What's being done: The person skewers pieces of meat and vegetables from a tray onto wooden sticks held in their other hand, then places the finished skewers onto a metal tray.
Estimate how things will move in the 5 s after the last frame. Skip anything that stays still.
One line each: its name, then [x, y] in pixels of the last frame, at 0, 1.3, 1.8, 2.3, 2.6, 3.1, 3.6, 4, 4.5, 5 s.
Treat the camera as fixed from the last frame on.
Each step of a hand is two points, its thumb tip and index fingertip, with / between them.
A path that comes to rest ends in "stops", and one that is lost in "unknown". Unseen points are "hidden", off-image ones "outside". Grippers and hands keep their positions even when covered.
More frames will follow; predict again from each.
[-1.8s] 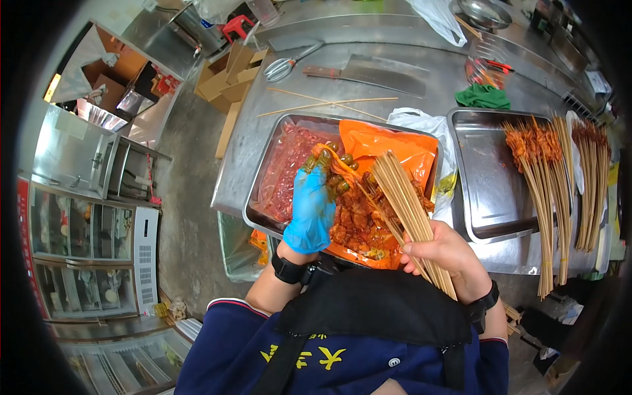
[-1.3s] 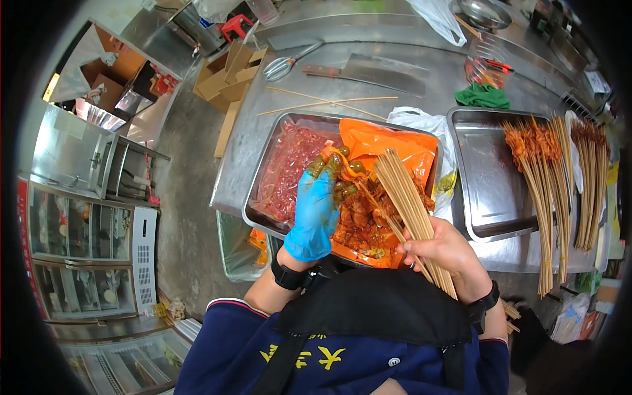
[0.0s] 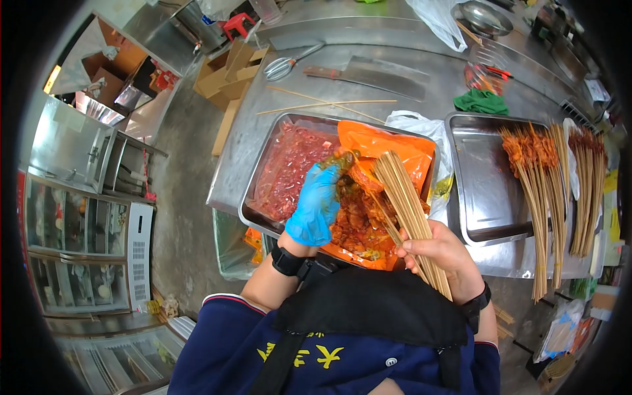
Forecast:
orange marinated meat piece: [362, 177] [340, 165] [338, 161] [352, 177] [365, 184] [363, 181] [363, 185] [364, 185] stops
left hand: [344, 157]/[357, 150] [333, 165]/[341, 151] [328, 167]/[334, 153] [350, 179]/[355, 164] [362, 188]/[366, 175] [345, 167]/[354, 158] [352, 166]/[363, 162] [350, 161]/[357, 151] [353, 172]/[364, 165] [361, 180]/[373, 174]

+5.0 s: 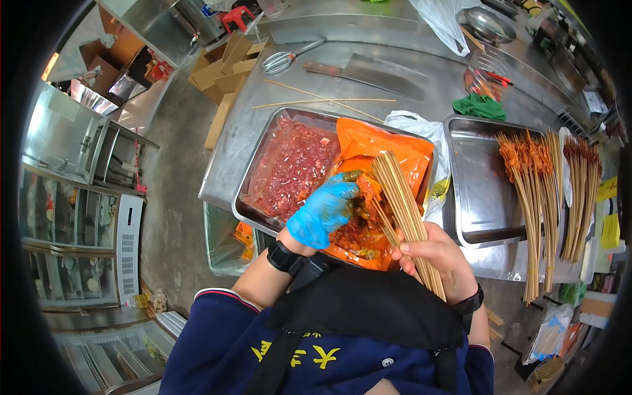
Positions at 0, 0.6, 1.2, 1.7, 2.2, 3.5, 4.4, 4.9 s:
orange marinated meat piece: [366, 188] [362, 182] [363, 188] [366, 182] [365, 182] [378, 181] [374, 180] [384, 183]
left hand: [361, 178]/[373, 173] [333, 167]/[356, 163] [350, 189]/[358, 168] [343, 167]/[361, 159] [345, 171]/[355, 159] [355, 176]/[347, 139] [354, 169]/[357, 151] [373, 182]/[379, 165]

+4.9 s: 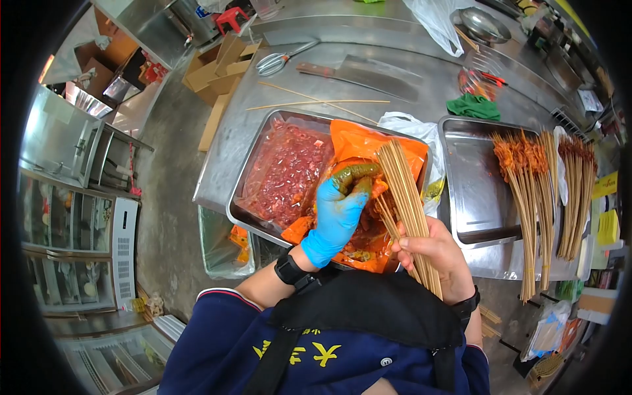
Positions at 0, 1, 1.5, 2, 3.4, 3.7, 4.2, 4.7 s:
orange marinated meat piece: [378, 186] [385, 198] [382, 196] [381, 196] hidden hidden hidden hidden
left hand: [367, 184]/[374, 168] [380, 194]/[388, 184] [381, 203]/[389, 187] [362, 180]/[376, 171] [373, 183]/[382, 181] [368, 190]/[379, 186] [358, 186]/[370, 178] [355, 187]/[371, 181]

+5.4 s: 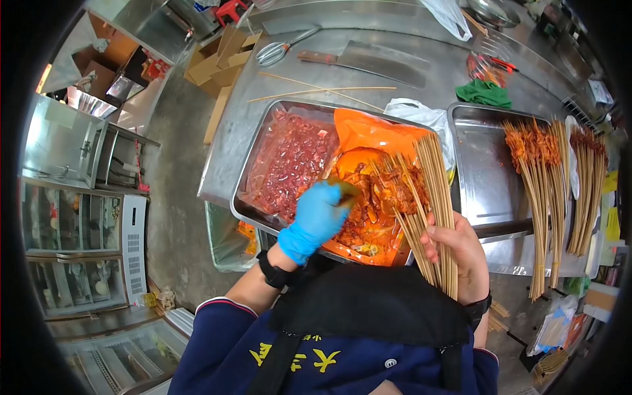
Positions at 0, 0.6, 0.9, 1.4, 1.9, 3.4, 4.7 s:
bundle of wooden skewers: [439, 212] [439, 213] [438, 212] [433, 212] [418, 213] [420, 212] [415, 216]
orange marinated meat piece: hidden [332, 189] [338, 185] [333, 174] [340, 166] [343, 166] [339, 150]
left hand: [353, 201]/[349, 190] [331, 192]/[335, 183] [342, 195]/[342, 183] [337, 177]/[342, 171] [339, 165]/[349, 157] [327, 158]/[343, 149] [338, 153]/[349, 152]
right hand: [431, 228]/[431, 222] [431, 230]/[430, 223] [430, 231]/[429, 223] [426, 232]/[426, 224] [410, 240]/[410, 232] [414, 238]/[412, 230] [408, 244]/[407, 236]

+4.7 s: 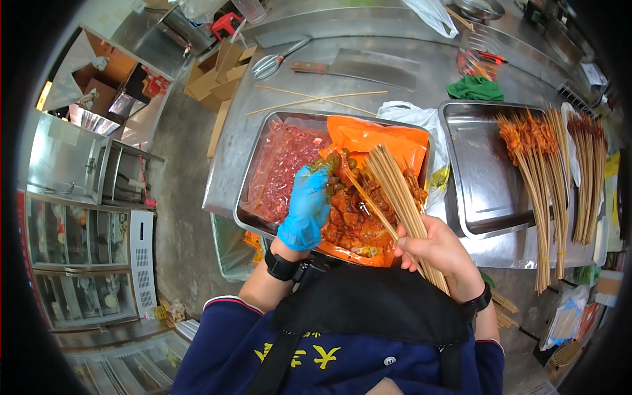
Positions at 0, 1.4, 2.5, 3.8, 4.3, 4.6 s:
bundle of wooden skewers: [408, 214] [411, 213] [411, 211] [425, 206] [407, 210] [406, 212]
orange marinated meat piece: [331, 156] [362, 182] [372, 181] [394, 189] hidden hidden
left hand: [329, 159]/[340, 157] [348, 168]/[364, 167] [356, 176]/[357, 155] [386, 190]/[385, 165] [369, 181]/[377, 174] [362, 185]/[372, 183]
right hand: [402, 242]/[401, 235] [406, 237]/[405, 230] [404, 237]/[403, 229] [414, 234]/[414, 224] [405, 235]/[397, 227] [402, 236]/[397, 225]

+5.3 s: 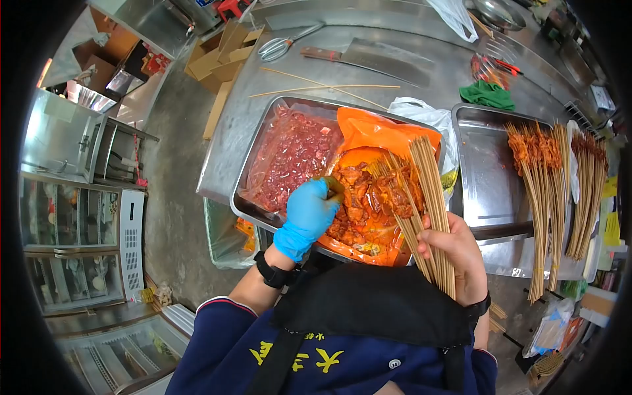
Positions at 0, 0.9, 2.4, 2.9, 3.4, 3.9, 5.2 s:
bundle of wooden skewers: [434, 211] [428, 214] [421, 217] stops
orange marinated meat piece: [337, 196] [344, 172] [358, 163] [366, 165] [345, 151] [353, 155] [351, 156]
left hand: [337, 198]/[338, 188] [334, 173]/[343, 159] [354, 168]/[362, 155] [350, 158]/[366, 152] [348, 156]/[359, 146] [357, 164]/[366, 148] [354, 159]/[365, 146]
right hand: [423, 234]/[426, 226] [416, 239]/[418, 231] [412, 246]/[412, 238] stops

